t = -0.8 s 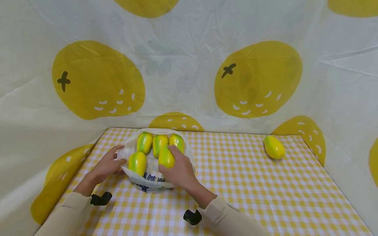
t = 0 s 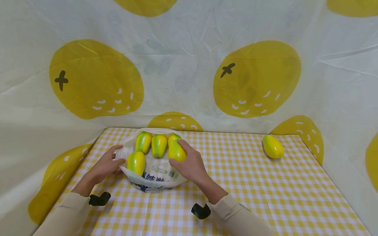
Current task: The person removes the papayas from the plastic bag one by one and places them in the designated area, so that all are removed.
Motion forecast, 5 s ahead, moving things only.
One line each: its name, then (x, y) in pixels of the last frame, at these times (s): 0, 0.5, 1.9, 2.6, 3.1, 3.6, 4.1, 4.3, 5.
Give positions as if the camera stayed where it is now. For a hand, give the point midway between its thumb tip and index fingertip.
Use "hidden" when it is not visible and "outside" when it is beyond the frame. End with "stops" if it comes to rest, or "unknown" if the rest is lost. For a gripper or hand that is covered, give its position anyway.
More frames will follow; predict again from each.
yellow-green papaya: (177, 151) (186, 148) (205, 142) (212, 141) (217, 140) (222, 139) (226, 139) (227, 138) (232, 137)
right hand: (177, 150) (186, 146) (206, 140) (214, 138) (219, 138) (224, 137) (228, 137) (230, 137) (235, 135)

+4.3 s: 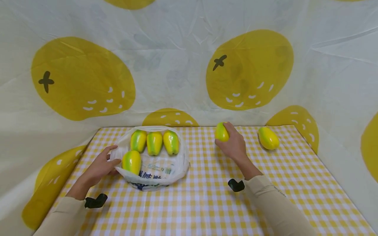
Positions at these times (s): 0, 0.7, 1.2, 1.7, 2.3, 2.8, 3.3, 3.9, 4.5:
yellow-green papaya: (222, 133) (227, 132) (231, 131) (235, 130) (238, 129) (242, 129) (245, 129) (248, 130) (247, 133)
right hand: (225, 131) (230, 130) (234, 129) (238, 128) (241, 127) (245, 127) (248, 126) (250, 128) (249, 131)

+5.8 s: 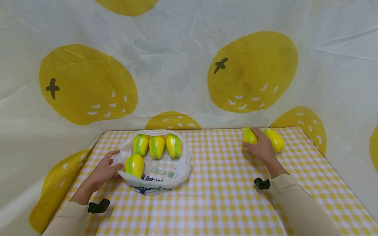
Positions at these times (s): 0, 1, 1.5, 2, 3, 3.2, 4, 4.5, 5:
yellow-green papaya: (250, 137) (251, 138) (252, 138) (251, 138) (250, 137) (241, 140) stops
right hand: (253, 135) (254, 137) (254, 137) (253, 137) (249, 135) (245, 133) (226, 134) (207, 138) (190, 140)

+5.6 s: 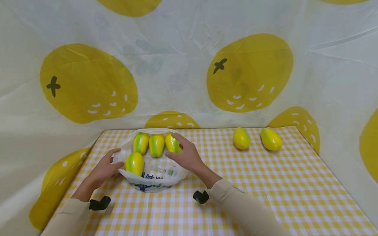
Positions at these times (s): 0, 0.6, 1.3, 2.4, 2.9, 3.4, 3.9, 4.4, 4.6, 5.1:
yellow-green papaya: (134, 164) (134, 164) (135, 163) (135, 163) (135, 164) (136, 163) (137, 157) (136, 155) (139, 152) (147, 146)
right hand: (171, 144) (152, 153) (137, 162) (136, 163) (135, 164) (137, 162) (137, 156) (137, 153) (140, 151) (149, 145)

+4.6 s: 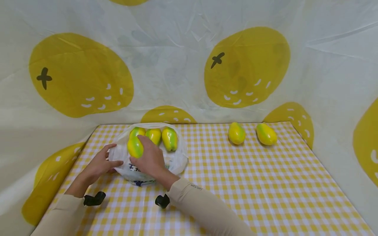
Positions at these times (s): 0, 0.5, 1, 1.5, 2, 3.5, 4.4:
yellow-green papaya: (135, 147) (144, 142) (153, 137) (164, 131) (173, 128) (195, 124) (206, 123)
right hand: (136, 146) (145, 141) (155, 134) (166, 129) (175, 126) (198, 122) (209, 121)

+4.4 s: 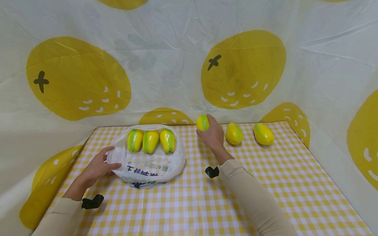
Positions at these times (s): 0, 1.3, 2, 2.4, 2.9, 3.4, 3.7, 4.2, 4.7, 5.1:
yellow-green papaya: (203, 124) (212, 128) (211, 128) (212, 128) (212, 128) (212, 128) (212, 129) (212, 130) stops
right hand: (206, 122) (216, 125) (215, 126) (215, 126) (215, 126) (215, 126) (215, 127) (215, 127) (206, 123) (194, 125)

